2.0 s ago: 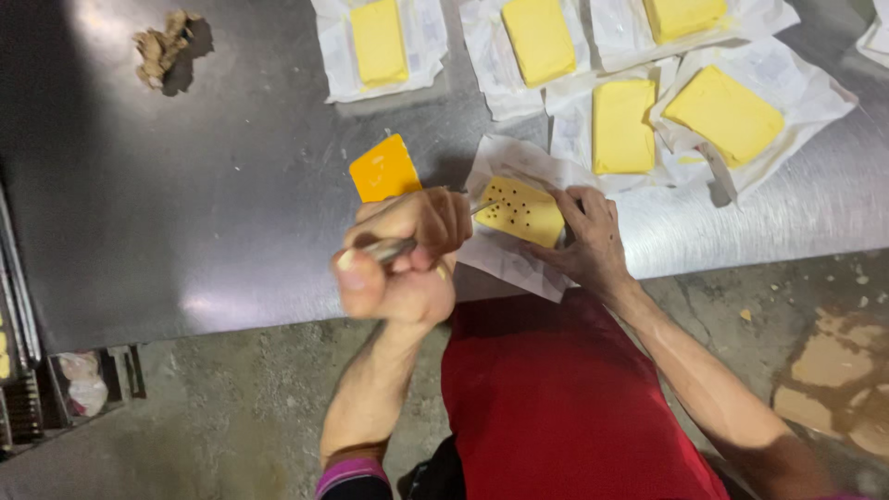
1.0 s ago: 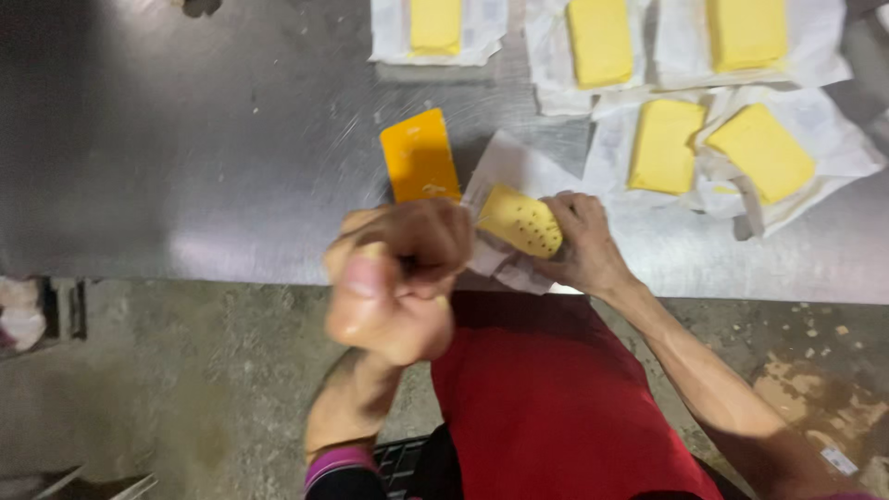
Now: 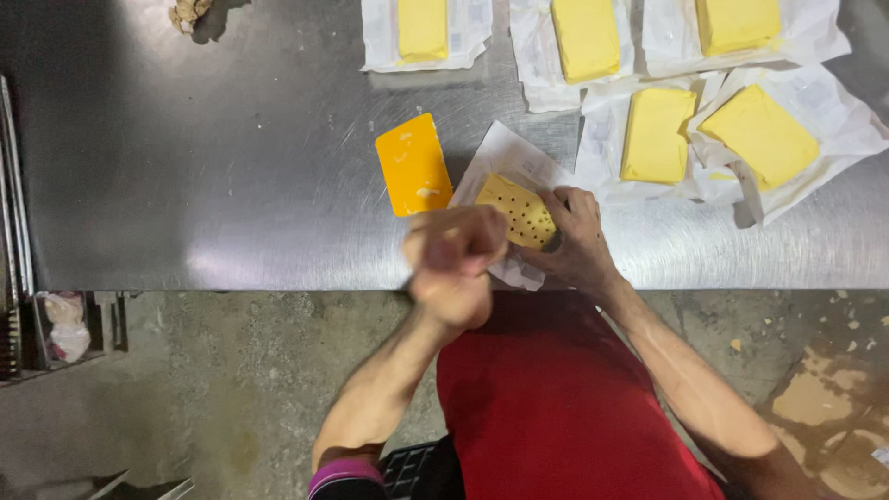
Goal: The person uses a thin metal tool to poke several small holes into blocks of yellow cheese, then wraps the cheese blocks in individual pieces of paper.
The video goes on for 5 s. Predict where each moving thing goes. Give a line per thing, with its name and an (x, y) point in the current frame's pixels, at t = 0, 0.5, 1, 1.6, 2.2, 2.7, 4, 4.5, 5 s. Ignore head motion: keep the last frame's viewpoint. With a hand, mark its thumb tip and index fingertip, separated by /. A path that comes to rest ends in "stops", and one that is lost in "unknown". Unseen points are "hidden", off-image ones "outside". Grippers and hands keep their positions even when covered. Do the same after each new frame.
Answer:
thin metal pick: (456, 247) (457, 186) (449, 199) (479, 209) (452, 233) (464, 179) (489, 218) (479, 205) (415, 227)
left hand: (466, 226)/(472, 262) (446, 145)/(471, 194) (454, 178)/(456, 215) (512, 203)/(489, 221) (499, 189)/(490, 226) (443, 163)/(465, 199) (502, 192)/(500, 233) (472, 182)/(484, 221) (367, 223)/(413, 259)

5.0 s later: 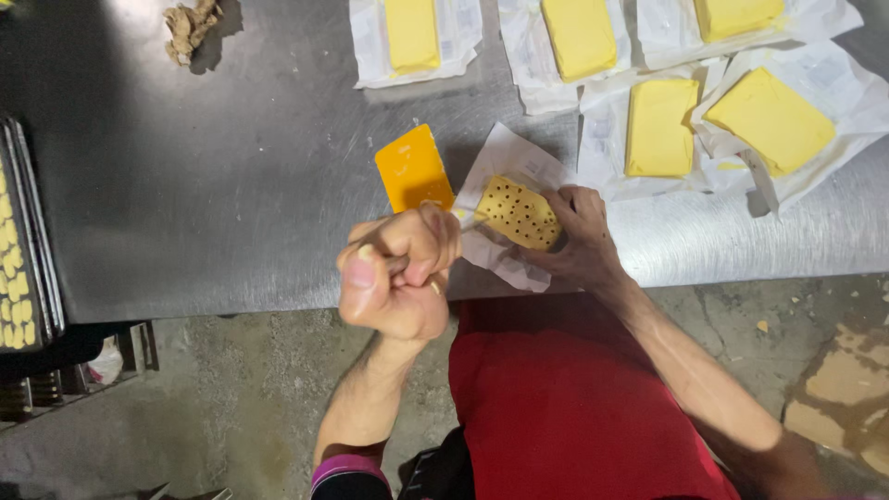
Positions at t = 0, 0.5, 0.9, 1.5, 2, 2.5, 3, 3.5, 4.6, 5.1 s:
thin metal pick: (410, 256) (436, 220) (406, 251) (478, 234) (505, 203) (470, 247) (497, 241) (504, 233) (483, 208) (478, 210)
yellow cheese block on white paper: (520, 212) (517, 215) (517, 219) (525, 203) (531, 213) (518, 199) (523, 200) stops
left hand: (361, 258)/(412, 285) (405, 205)/(439, 233) (426, 229)/(427, 266) (471, 206)/(501, 247) (498, 173)/(513, 211) (488, 226)/(491, 252) (525, 230)/(515, 258) (550, 222)/(520, 245) (445, 203)/(473, 239) (472, 198)/(491, 233)
right hand: (520, 257)/(541, 195) (519, 257)/(538, 195) (517, 260)/(542, 195) (523, 253)/(561, 195) stops

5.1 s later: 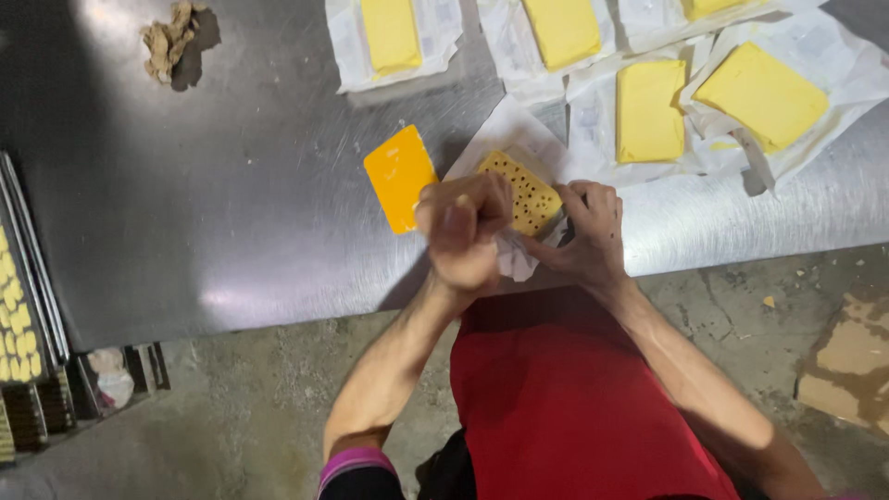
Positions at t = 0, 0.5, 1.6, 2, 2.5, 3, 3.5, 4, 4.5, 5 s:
thin metal pick: (467, 214) (464, 190) (414, 266) (454, 257) (507, 205) (460, 254) (501, 220) (462, 233) (489, 173) (452, 186)
left hand: (458, 203)/(482, 235) (461, 179)/(472, 206) (417, 239)/(435, 282) (485, 267)/(470, 284) (537, 188)/(522, 214) (442, 246)/(480, 278) (503, 192)/(509, 227) (473, 217)/(488, 257) (527, 167)/(501, 177) (416, 163)/(465, 212)

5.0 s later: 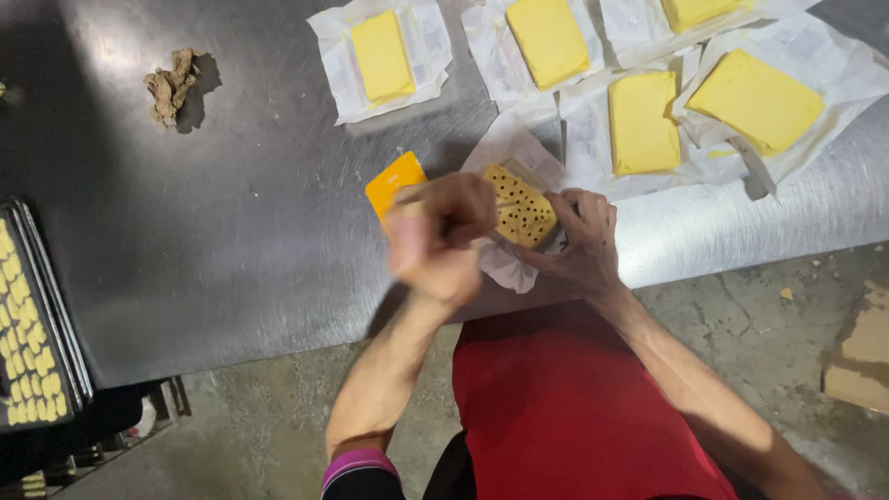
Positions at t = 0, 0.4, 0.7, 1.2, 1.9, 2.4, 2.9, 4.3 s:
thin metal pick: (444, 222) (384, 224) (416, 199) (379, 204) (388, 203) (441, 171) (279, 212) (532, 220)
yellow cheese block on white paper: (517, 207) (506, 206) (502, 205) (501, 202) (505, 199) (508, 206) (433, 160) (458, 167)
yellow cheese block on white paper: (645, 122) (645, 122) (645, 122) (645, 122) (645, 122) (645, 122) (645, 122) (573, 234)
left hand: (406, 205)/(460, 244) (350, 217)/(408, 240) (390, 191)/(435, 221) (340, 205)/(400, 227) (359, 190)/(412, 222) (426, 150)/(456, 183) (164, 227)/(281, 240) (531, 191)/(547, 234)
right hand: (510, 252)/(544, 198) (515, 248)/(542, 197) (514, 246)/(541, 196) (514, 245)/(542, 195) (516, 247)/(542, 195) (521, 251)/(546, 195) (440, 216)/(488, 144) (566, 258)/(587, 201)

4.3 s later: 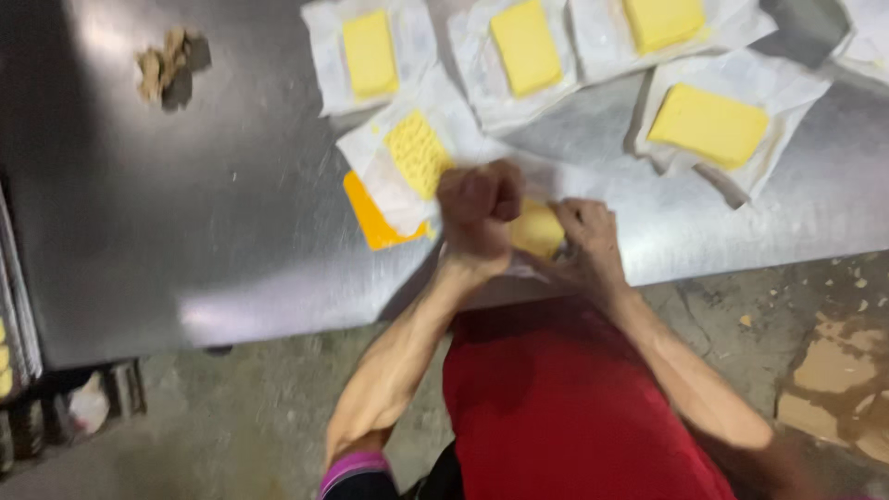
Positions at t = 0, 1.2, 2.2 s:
thin metal pick: (481, 194) (493, 212) (466, 212)
yellow cheese block on white paper: (531, 228) (527, 208) (524, 205)
left hand: (479, 165)/(495, 211) (506, 193)/(505, 228) (459, 203)/(476, 235)

